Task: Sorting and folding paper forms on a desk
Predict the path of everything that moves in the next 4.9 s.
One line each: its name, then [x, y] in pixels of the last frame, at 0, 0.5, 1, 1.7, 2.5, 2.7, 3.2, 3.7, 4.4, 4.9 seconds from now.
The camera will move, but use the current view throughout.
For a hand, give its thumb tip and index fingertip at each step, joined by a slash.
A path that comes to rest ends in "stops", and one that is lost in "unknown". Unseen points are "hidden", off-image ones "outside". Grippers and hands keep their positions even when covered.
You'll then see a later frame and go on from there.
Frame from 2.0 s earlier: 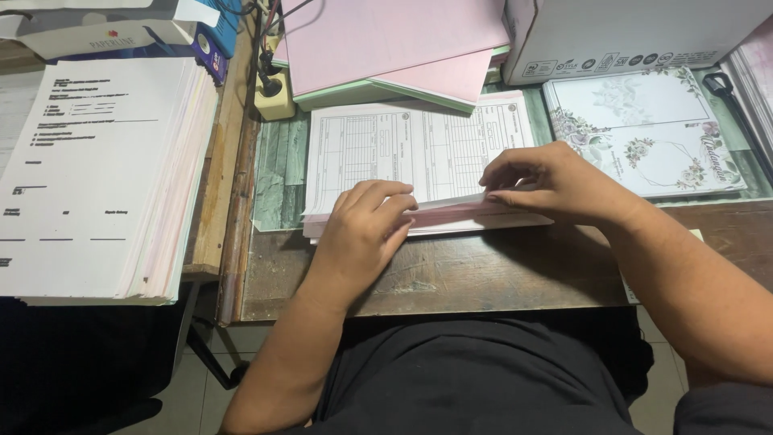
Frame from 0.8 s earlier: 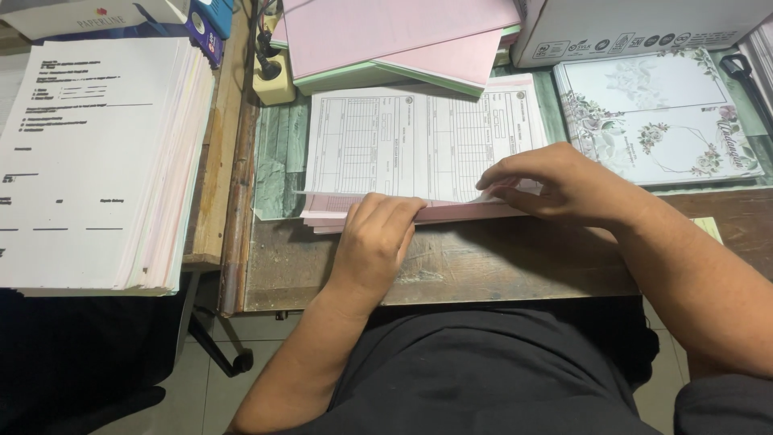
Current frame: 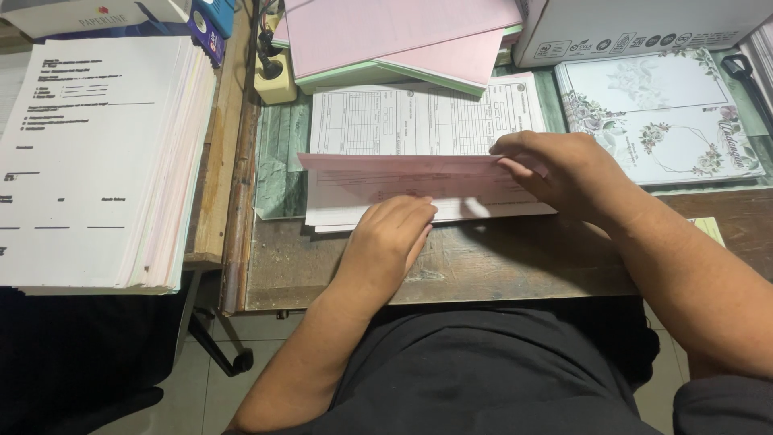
left hand: [428, 226]/[435, 211] [412, 225]/[425, 205] [415, 227]/[427, 210] [416, 214]/[417, 207] [379, 197]/[308, 157] [378, 199]/[299, 156] [373, 243]/[307, 168] [354, 234]/[302, 178] [407, 233]/[416, 199] [403, 228]/[417, 205]
right hand: [505, 164]/[489, 143] [497, 197]/[491, 194] [493, 193]/[490, 191] [498, 199]/[490, 181] [553, 145]/[545, 127] [554, 142]/[548, 127] [541, 225]/[539, 139] [552, 220]/[548, 153] [507, 235]/[500, 195] [505, 231]/[496, 210]

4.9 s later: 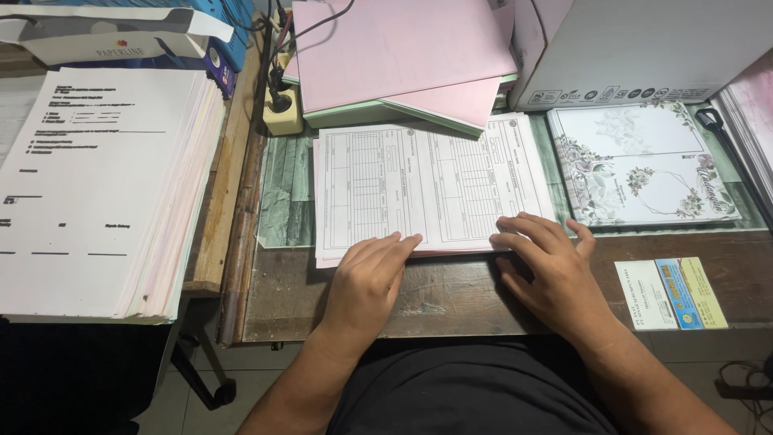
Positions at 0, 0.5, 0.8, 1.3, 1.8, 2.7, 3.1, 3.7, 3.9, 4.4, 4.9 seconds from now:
left hand: [404, 261]/[419, 239] [403, 263]/[412, 249] [406, 266]/[413, 254] [414, 266]/[411, 260] [402, 259]/[411, 245] [409, 270]/[419, 251] [404, 264]/[419, 252] [407, 260]/[413, 247] [406, 261]/[410, 263] [410, 268]/[424, 255] [410, 268]/[423, 253]
right hand: [502, 265]/[493, 244] [498, 265]/[491, 247] [499, 266]/[492, 246] [504, 260]/[495, 251] [517, 248]/[502, 240] [531, 243]/[524, 237] [534, 255]/[531, 243] [500, 259]/[494, 231] [505, 239]/[495, 223] [516, 213]/[504, 200] [528, 231]/[502, 215]

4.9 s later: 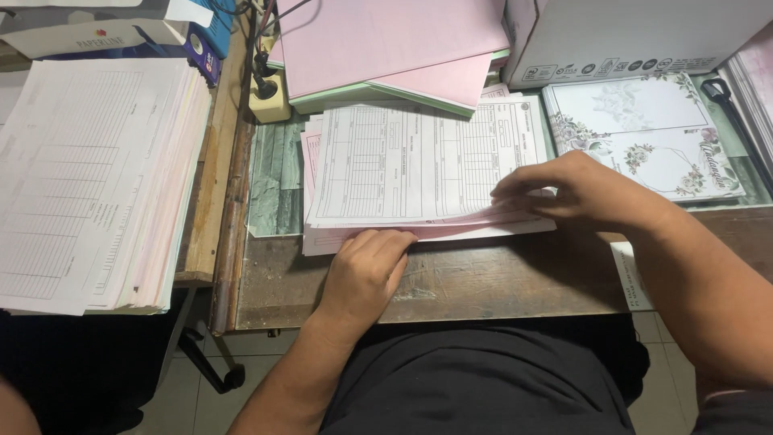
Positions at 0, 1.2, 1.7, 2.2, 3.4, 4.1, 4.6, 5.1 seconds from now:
right hand: [520, 213]/[494, 197] [502, 201]/[499, 202] [501, 201]/[490, 204] [500, 208]/[483, 205] [506, 199]/[504, 191] [492, 219]/[483, 210] [501, 198]/[494, 203] [488, 220]/[479, 212]

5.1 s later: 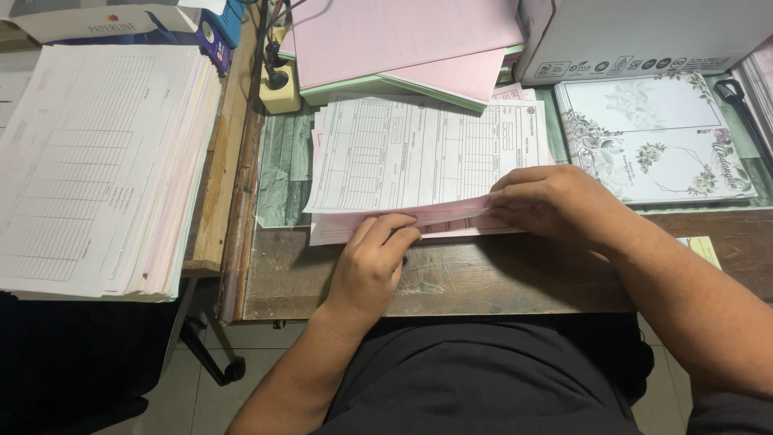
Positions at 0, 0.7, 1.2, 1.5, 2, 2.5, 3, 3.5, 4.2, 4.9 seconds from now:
left hand: [402, 240]/[417, 237] [413, 238]/[412, 235] [416, 233]/[406, 235] [413, 237]/[409, 239] [417, 242]/[427, 229] [407, 245]/[416, 235] [407, 244]/[411, 237] [411, 246]/[417, 238] [416, 236]/[413, 230] [414, 233]/[410, 231]
right hand: [498, 215]/[490, 207] [501, 207]/[492, 199] [496, 222]/[492, 210] [503, 201]/[500, 195] [522, 179]/[507, 177] [505, 216]/[497, 207] [494, 221]/[493, 218] [497, 215]/[494, 216] [496, 205]/[493, 202] [510, 197]/[497, 189]

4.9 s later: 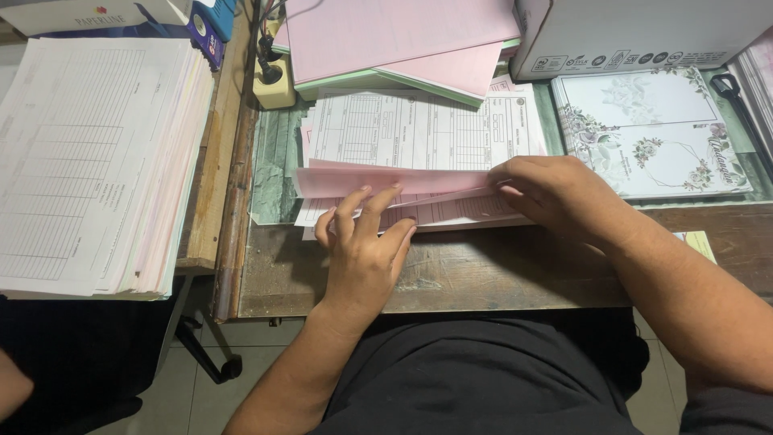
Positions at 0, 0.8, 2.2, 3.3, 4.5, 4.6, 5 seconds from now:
left hand: [411, 229]/[407, 228] [409, 227]/[403, 229] [402, 231]/[409, 215] [409, 230]/[409, 228] [412, 242]/[424, 226] stops
right hand: [508, 193]/[494, 184] [491, 213]/[491, 207] [508, 201]/[490, 201] [494, 213]/[489, 204] [513, 186]/[493, 183] [512, 184]/[492, 180] [508, 186]/[487, 186]

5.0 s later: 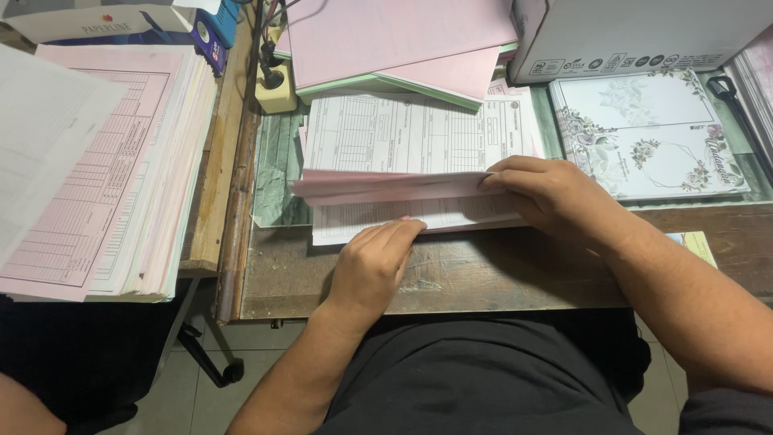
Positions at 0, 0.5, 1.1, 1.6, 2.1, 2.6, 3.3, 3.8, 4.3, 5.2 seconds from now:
right hand: [506, 187]/[486, 188] [491, 214]/[484, 204] [495, 216]/[490, 204] [503, 191]/[494, 186] [505, 200]/[498, 200] [489, 215]/[483, 209] [506, 184]/[502, 181] [509, 187]/[499, 190] [499, 213]/[491, 207] [506, 186]/[506, 188]

